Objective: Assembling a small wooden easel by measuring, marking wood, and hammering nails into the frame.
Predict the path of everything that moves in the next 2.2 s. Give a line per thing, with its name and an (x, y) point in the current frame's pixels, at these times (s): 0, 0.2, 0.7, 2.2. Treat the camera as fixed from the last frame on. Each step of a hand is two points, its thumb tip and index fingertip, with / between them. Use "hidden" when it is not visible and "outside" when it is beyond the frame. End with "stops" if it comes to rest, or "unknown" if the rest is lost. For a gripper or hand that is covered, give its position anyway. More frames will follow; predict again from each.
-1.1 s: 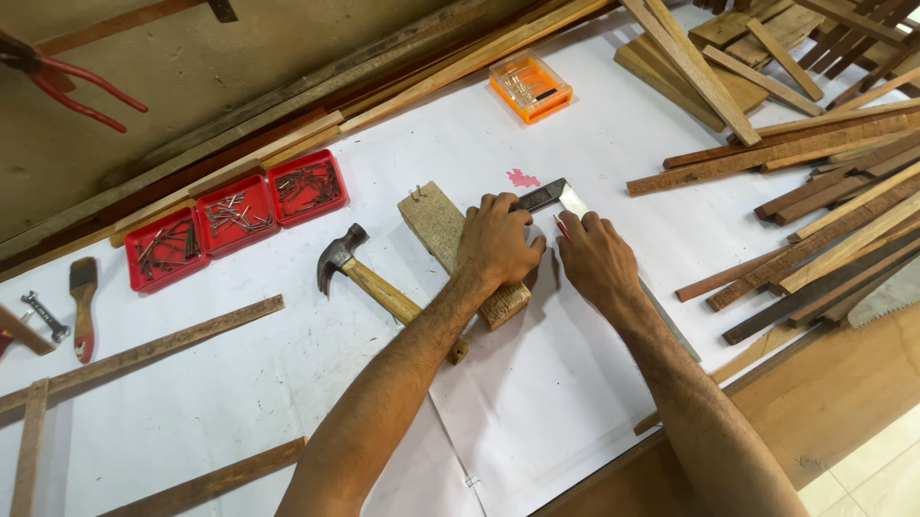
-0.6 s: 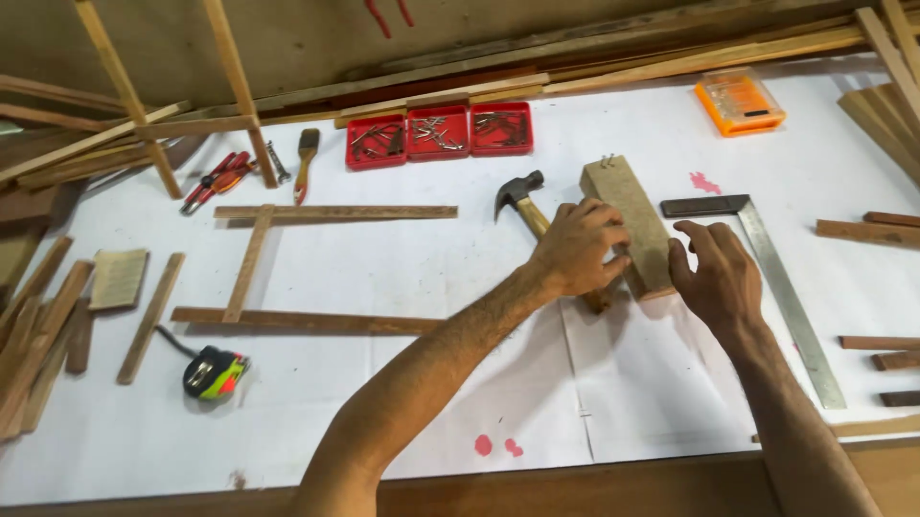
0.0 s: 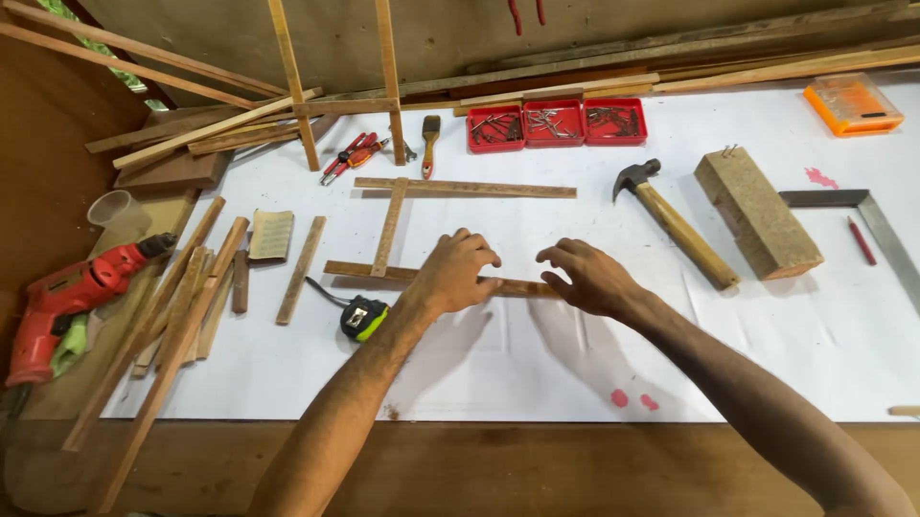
black and green tape measure: (364, 317) (364, 317) (366, 314) (456, 248)
left hand: (499, 285)/(495, 269) (425, 323)/(420, 291) (387, 336)/(384, 294) (421, 200)/(431, 211)
right hand: (547, 275)/(542, 259) (478, 292)/(473, 275) (405, 317)/(401, 298) (455, 262)/(445, 229)

